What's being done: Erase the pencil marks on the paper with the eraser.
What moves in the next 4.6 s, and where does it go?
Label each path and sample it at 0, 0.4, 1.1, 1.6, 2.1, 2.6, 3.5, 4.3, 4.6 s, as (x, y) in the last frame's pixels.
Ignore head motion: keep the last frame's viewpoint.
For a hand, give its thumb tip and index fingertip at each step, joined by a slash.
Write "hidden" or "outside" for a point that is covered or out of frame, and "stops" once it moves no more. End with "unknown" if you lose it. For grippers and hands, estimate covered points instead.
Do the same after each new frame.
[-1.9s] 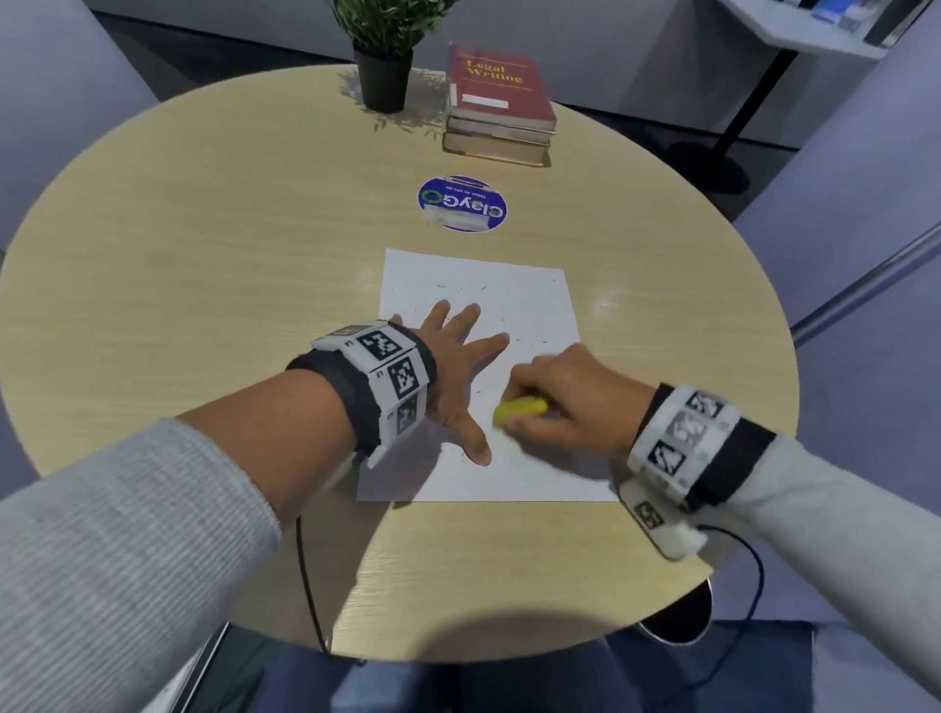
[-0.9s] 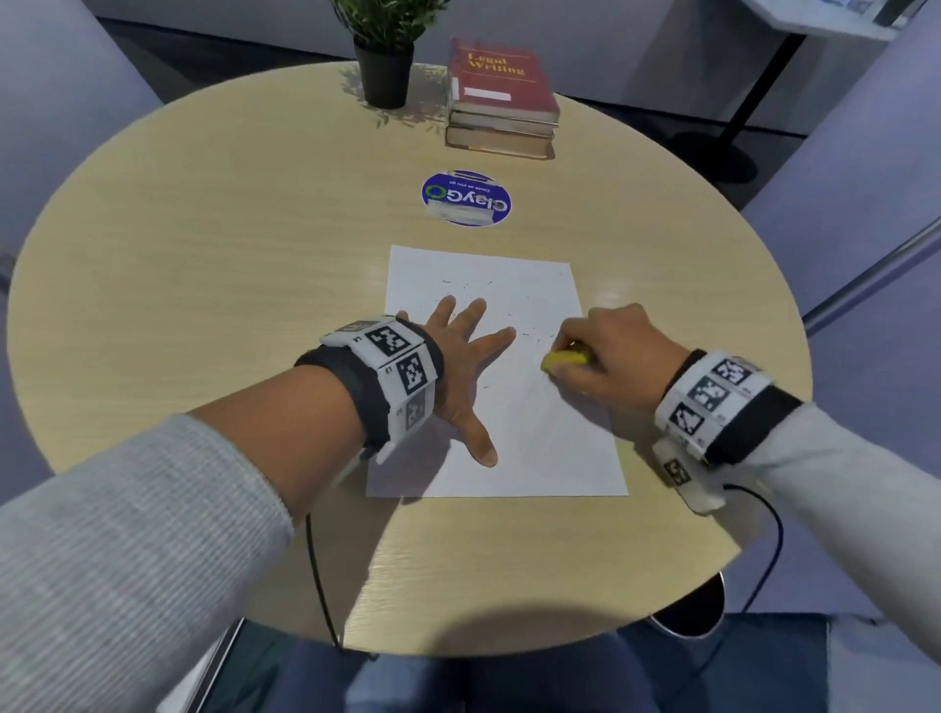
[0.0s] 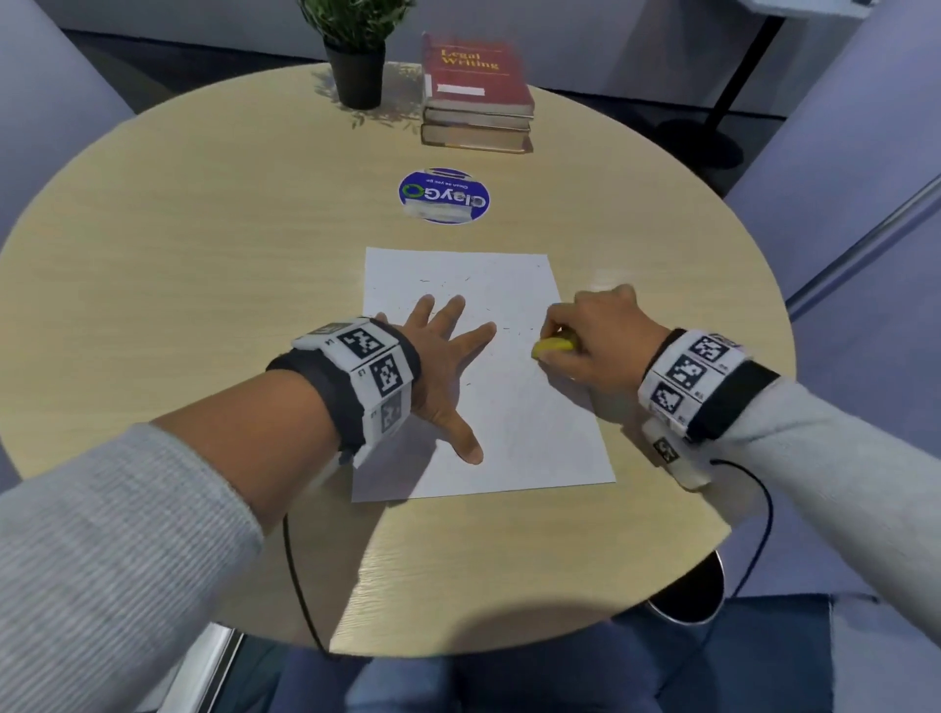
yellow eraser: (554, 347) (508, 398) (493, 404) (514, 358) (533, 348) (490, 432) (515, 386) (536, 367) (528, 382)
white sheet of paper: (470, 365) (471, 363) (454, 347) stops
right hand: (536, 346)/(546, 337) (491, 398)/(496, 379) (487, 407)/(499, 398) (502, 363)/(511, 358) (517, 351)/(526, 346) (482, 440)/(489, 439) (503, 391)/(509, 389) (519, 373)/(522, 374) (509, 388)/(512, 390)

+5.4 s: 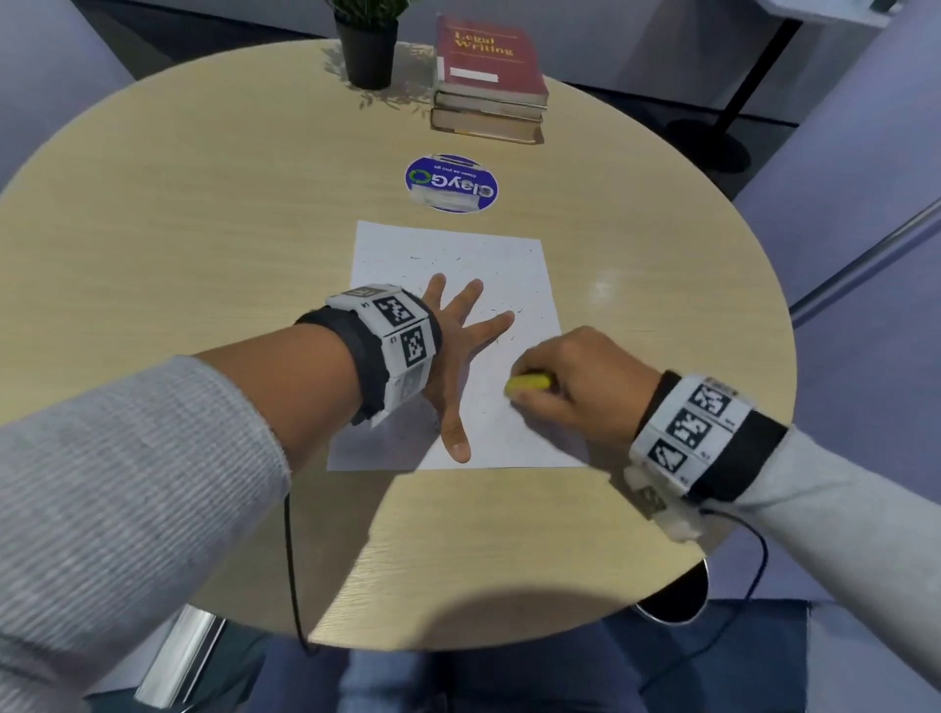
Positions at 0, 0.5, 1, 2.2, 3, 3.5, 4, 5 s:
yellow eraser: (528, 384) (567, 331) (564, 347) (545, 347) (530, 370) (525, 394) (516, 413) (548, 364)
left hand: (465, 460)/(511, 311) (458, 449)/(507, 306) (478, 457)/(514, 318) (493, 481)/(521, 319) (478, 468)/(515, 316) stops
right hand: (513, 385)/(519, 388) (560, 317)/(563, 338) (554, 359)/(546, 350) (517, 364)/(536, 354) (510, 382)/(522, 378) (506, 403)/(514, 393) (497, 421)/(504, 408) (532, 375)/(541, 367)

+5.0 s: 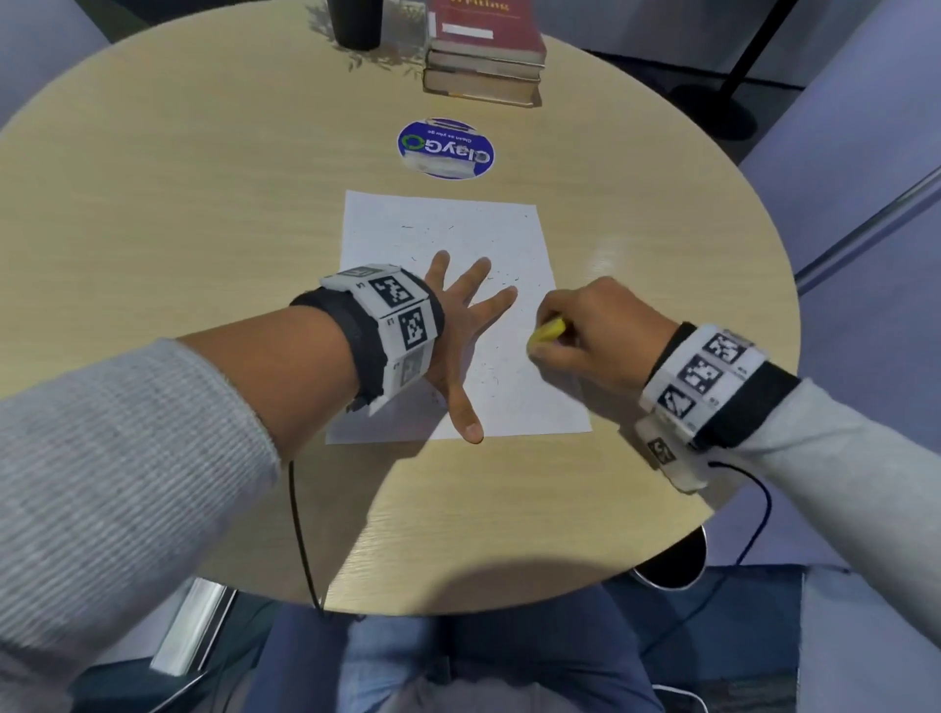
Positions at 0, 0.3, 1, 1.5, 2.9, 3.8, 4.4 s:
yellow eraser: (547, 332) (547, 323) (548, 341) (569, 323) (559, 354) (528, 387) (551, 361)
left hand: (483, 440)/(514, 286) (485, 443)/(514, 287) (504, 434)/(527, 291) (504, 434)/(529, 289) (494, 438)/(527, 291) (488, 438)/(527, 290) (488, 442)/(527, 293)
right hand: (530, 343)/(540, 336) (529, 333)/(541, 324) (535, 352)/(547, 344) (550, 332)/(564, 327) (539, 363)/(552, 356) (512, 394)/(519, 380) (530, 375)/(538, 364)

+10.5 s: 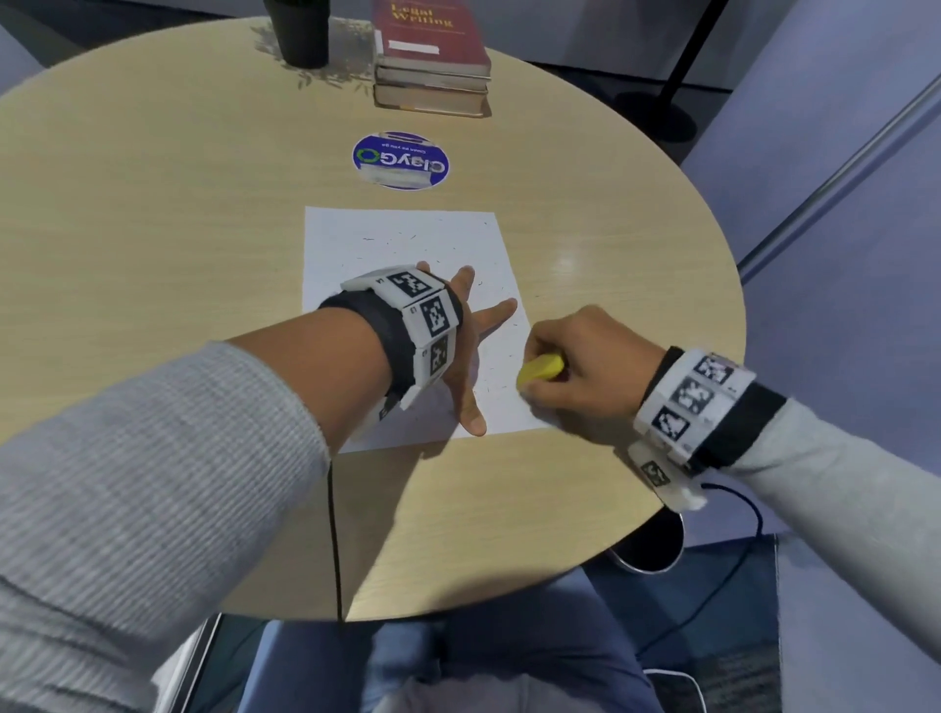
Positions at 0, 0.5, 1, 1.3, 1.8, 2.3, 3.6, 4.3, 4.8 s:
yellow eraser: hidden (553, 359) (569, 333) (533, 360) (519, 390) (517, 392) (526, 379) (531, 369) (525, 383)

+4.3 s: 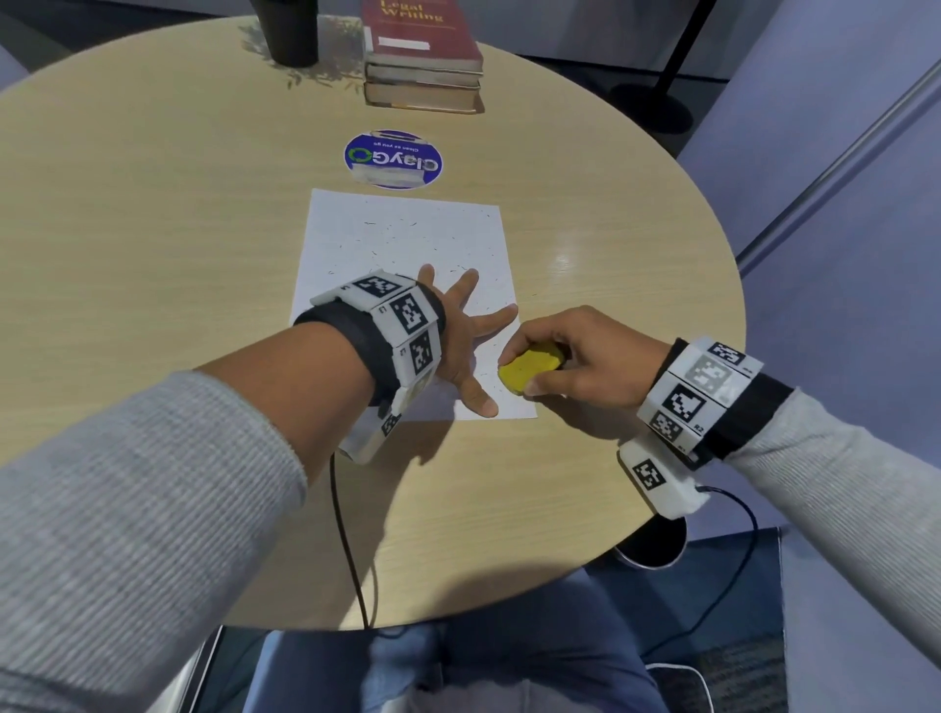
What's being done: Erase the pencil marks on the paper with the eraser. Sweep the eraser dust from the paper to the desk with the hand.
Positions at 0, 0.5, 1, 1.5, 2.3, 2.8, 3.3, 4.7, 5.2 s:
yellow eraser: (528, 369) (522, 384) (518, 372) (513, 364) (539, 309) (523, 379) (526, 354) (636, 338) (653, 308)
white sheet of paper: (409, 297) (409, 297) (409, 297) (409, 297) (409, 297) (409, 297) (409, 297) (385, 342) (375, 369)
left hand: (497, 411)/(513, 301) (497, 415)/(512, 300) (496, 415)/(511, 301) (496, 417)/(512, 304) (502, 415)/(512, 294) (507, 406)/(502, 294) (505, 408)/(498, 294) (510, 448)/(485, 328) (379, 282)/(362, 194)
right hand: (521, 388)/(502, 364) (518, 403)/(494, 380) (515, 390)/(491, 370) (511, 380)/(486, 360) (536, 325)/(511, 303) (519, 391)/(496, 383) (518, 372)/(503, 352) (625, 356)/(621, 330) (656, 325)/(660, 297)

